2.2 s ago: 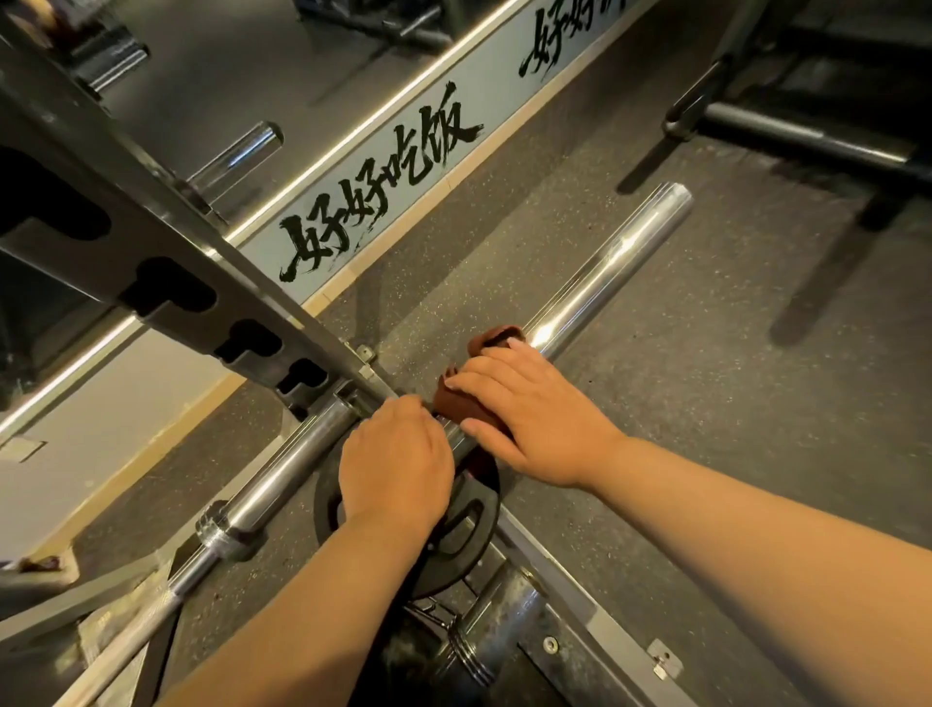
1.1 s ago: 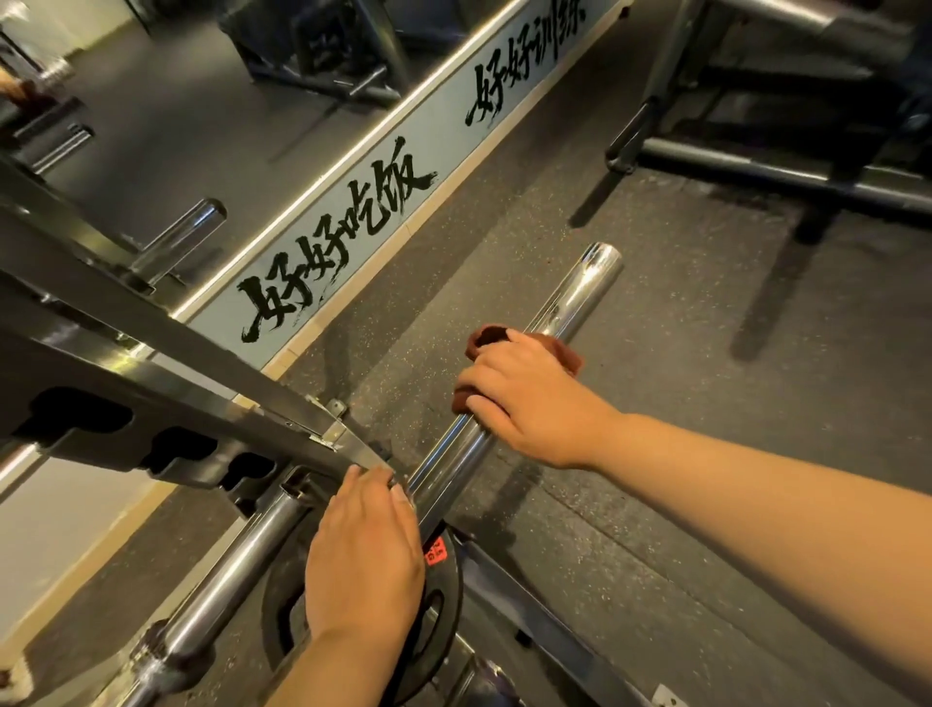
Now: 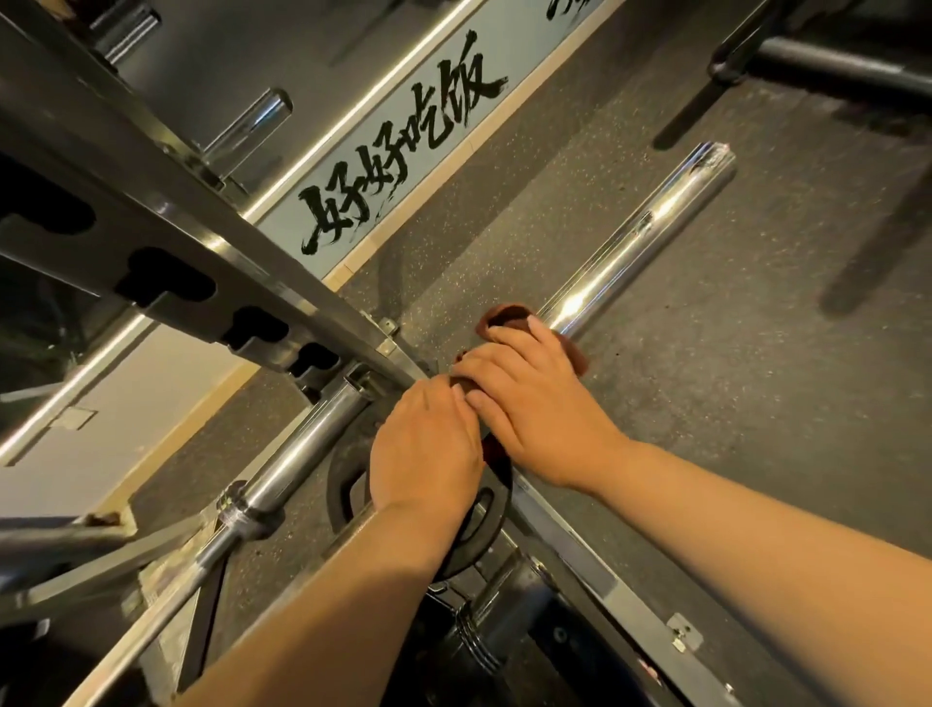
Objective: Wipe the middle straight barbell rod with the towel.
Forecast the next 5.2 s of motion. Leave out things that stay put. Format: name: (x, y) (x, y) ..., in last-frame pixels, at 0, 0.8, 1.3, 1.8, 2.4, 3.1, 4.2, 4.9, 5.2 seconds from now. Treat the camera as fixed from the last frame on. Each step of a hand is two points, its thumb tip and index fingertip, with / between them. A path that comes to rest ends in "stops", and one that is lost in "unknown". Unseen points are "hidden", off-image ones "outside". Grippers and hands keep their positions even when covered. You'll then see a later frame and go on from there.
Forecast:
reddish-brown towel: (521, 343) (668, 183) (706, 155) (642, 211) (557, 321) (589, 286) (643, 216) (515, 343) (586, 268)
right hand: (474, 393)/(463, 373) (629, 220)/(633, 196) (664, 187)/(666, 162) (586, 260)/(581, 248) (504, 366)/(540, 310) (547, 317)/(600, 269) (594, 227)/(593, 252) (479, 384)/(481, 372) (547, 292)/(560, 293)

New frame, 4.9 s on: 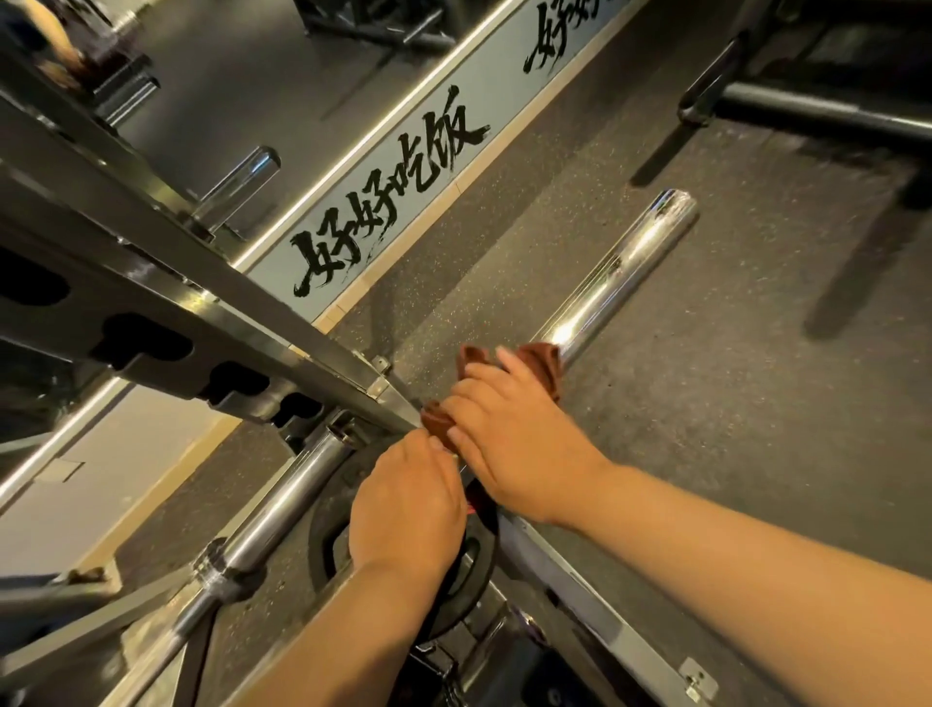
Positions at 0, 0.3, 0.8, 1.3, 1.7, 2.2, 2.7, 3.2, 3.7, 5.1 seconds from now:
reddish-brown towel: (495, 386) (562, 310) (514, 360) (422, 456) (427, 447) (310, 448) (332, 442) (322, 451) (293, 474) (278, 470)
left hand: (435, 440)/(438, 452) (429, 445)/(432, 452) (380, 466)/(386, 462) (350, 502)/(361, 484) (261, 528)/(256, 492) (186, 568)/(221, 578) (201, 570)/(208, 549) (187, 551)/(212, 554) (185, 541)/(206, 565) (135, 599)/(161, 604)
right hand: (459, 431)/(462, 417) (524, 335)/(539, 335) (475, 386)/(492, 377) (414, 512)/(408, 480) (399, 473)/(405, 462) (293, 445)/(311, 434) (299, 474)/(297, 434) (283, 502)/(281, 463) (245, 528)/(252, 495) (229, 490)/(266, 489)

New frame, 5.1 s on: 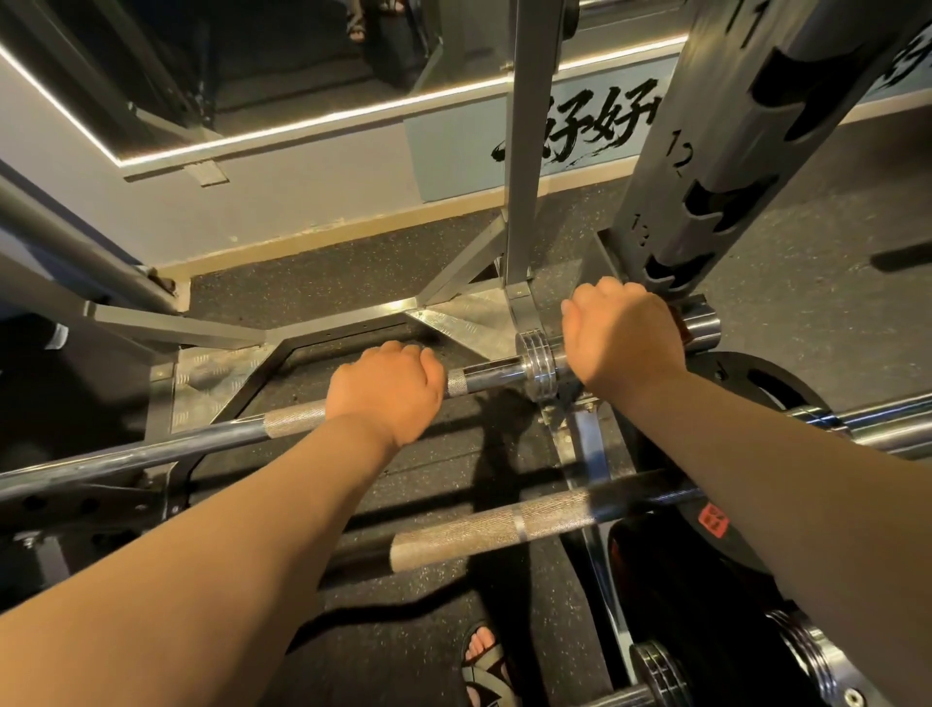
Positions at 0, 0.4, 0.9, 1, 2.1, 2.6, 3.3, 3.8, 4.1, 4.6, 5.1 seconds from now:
reddish-brown towel: (641, 321) (589, 348) (583, 359) (591, 358) (653, 338) (652, 333) (580, 355) (596, 338) (566, 333) (561, 325) (548, 326)
left hand: (427, 348)/(417, 365) (424, 352)/(420, 376) (421, 353)/(419, 392) (418, 354)/(418, 390) (421, 360)/(420, 386) (423, 357)/(418, 386) (421, 357)/(417, 382) (425, 354)/(414, 384) (427, 355)/(417, 386) (422, 365)/(422, 379) (423, 367)/(425, 374)
right hand: (583, 307)/(588, 328) (566, 377)/(560, 332) (571, 384)/(559, 320) (601, 391)/(582, 323) (663, 341)/(651, 317) (668, 325)/(648, 312) (589, 330)/(574, 346) (592, 346)/(587, 338) (549, 342)/(549, 333) (552, 331)/(557, 342) (538, 327)/(552, 314)

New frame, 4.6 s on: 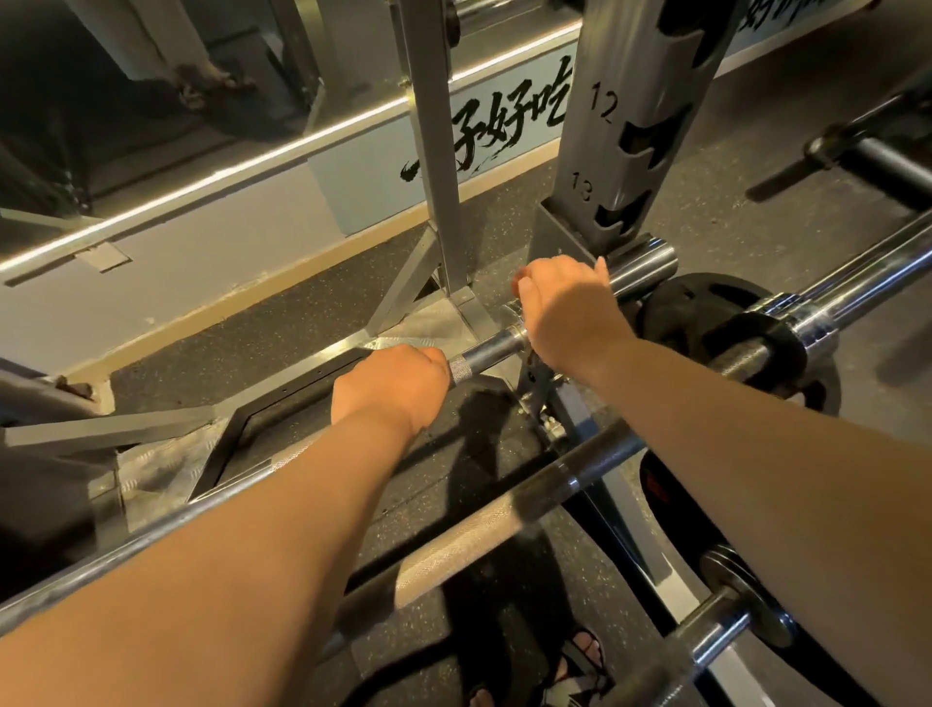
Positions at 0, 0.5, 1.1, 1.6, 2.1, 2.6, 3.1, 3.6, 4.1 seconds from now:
reddish-brown towel: (539, 289) (526, 295) (520, 309) (477, 350) (465, 350) (480, 354) (462, 358) (464, 356) (482, 346)
left hand: (417, 365)/(421, 379) (418, 367)/(422, 373) (418, 363)/(419, 379) (388, 372)/(392, 393) (335, 387)/(335, 428) stops
right hand: (534, 295)/(539, 308) (518, 298)/(526, 284) (497, 318)/(496, 325) (468, 345)/(472, 351) (452, 380)/(451, 356) (461, 356)/(468, 358) (442, 357)/(451, 343) (449, 338)/(460, 349) (451, 369)/(446, 370)

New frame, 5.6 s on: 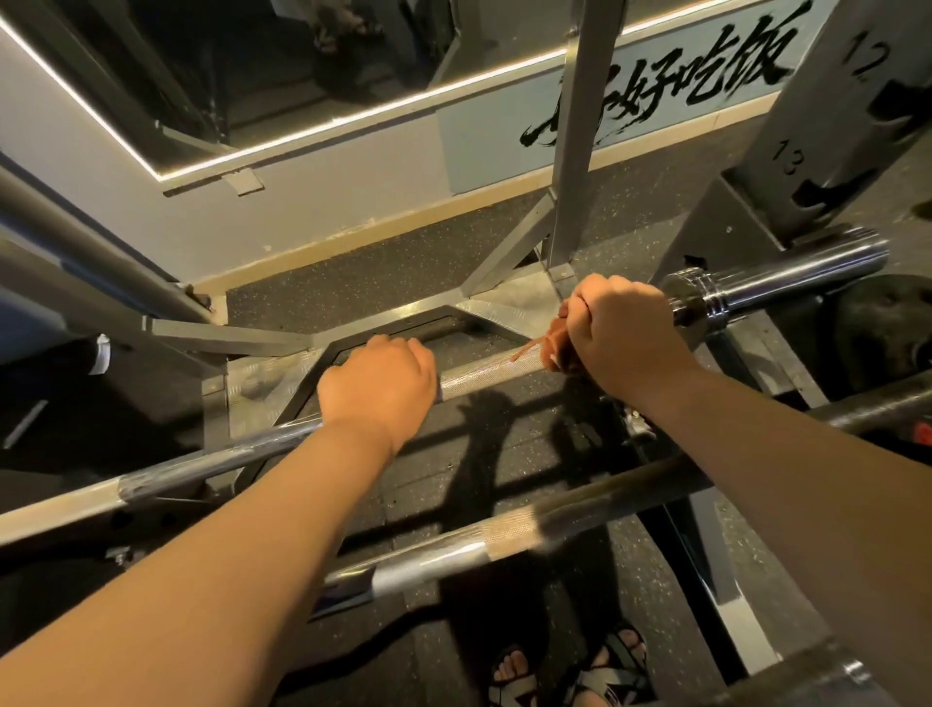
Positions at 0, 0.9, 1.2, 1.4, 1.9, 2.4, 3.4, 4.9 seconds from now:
reddish-brown towel: (574, 341) (467, 378) (458, 387) (453, 381) (520, 359) (455, 382) (435, 391) (606, 322)
left hand: (404, 346)/(408, 375) (390, 357)/(386, 393) stops
right hand: (577, 288)/(585, 317) (456, 356)/(465, 375) (461, 391)/(456, 383) (445, 352)/(449, 361) (511, 332)/(523, 344) (444, 359)/(451, 363) (427, 380)/(427, 364) (601, 295)/(612, 275)

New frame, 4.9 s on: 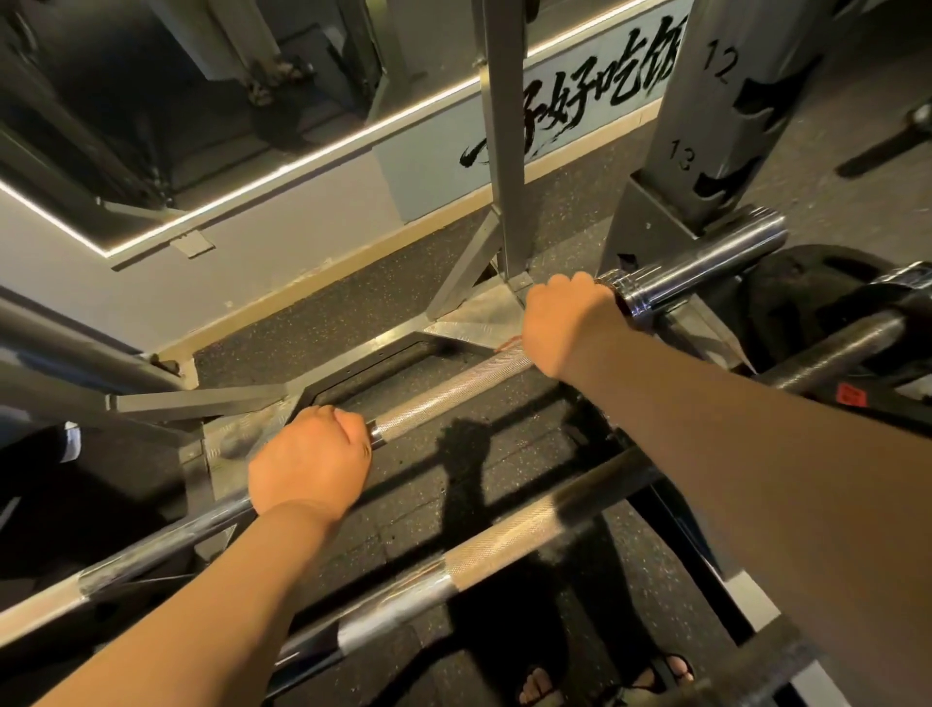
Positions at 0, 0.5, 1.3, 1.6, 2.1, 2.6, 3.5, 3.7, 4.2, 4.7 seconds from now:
reddish-brown towel: (545, 332) (533, 346) (512, 371) (489, 385) (482, 370) (469, 375) (386, 421) (382, 426) (314, 480) hidden
left hand: (337, 406)/(345, 443) (336, 406)/(339, 442) (337, 406)/(342, 441) (338, 408)/(340, 442) (340, 409)/(343, 438) (342, 411)/(344, 433) (341, 414)/(343, 430) (245, 460)/(259, 473) (247, 452)/(264, 484) (327, 389)/(336, 364)
right hand: (534, 308)/(544, 287) (517, 348)/(519, 326) (490, 374)/(485, 366) (490, 363)/(480, 377) (470, 347)/(481, 352) (461, 346)/(473, 342) (366, 400)/(383, 399) (359, 404)/(383, 408) (277, 490)/(286, 453) (354, 397)/(359, 376)

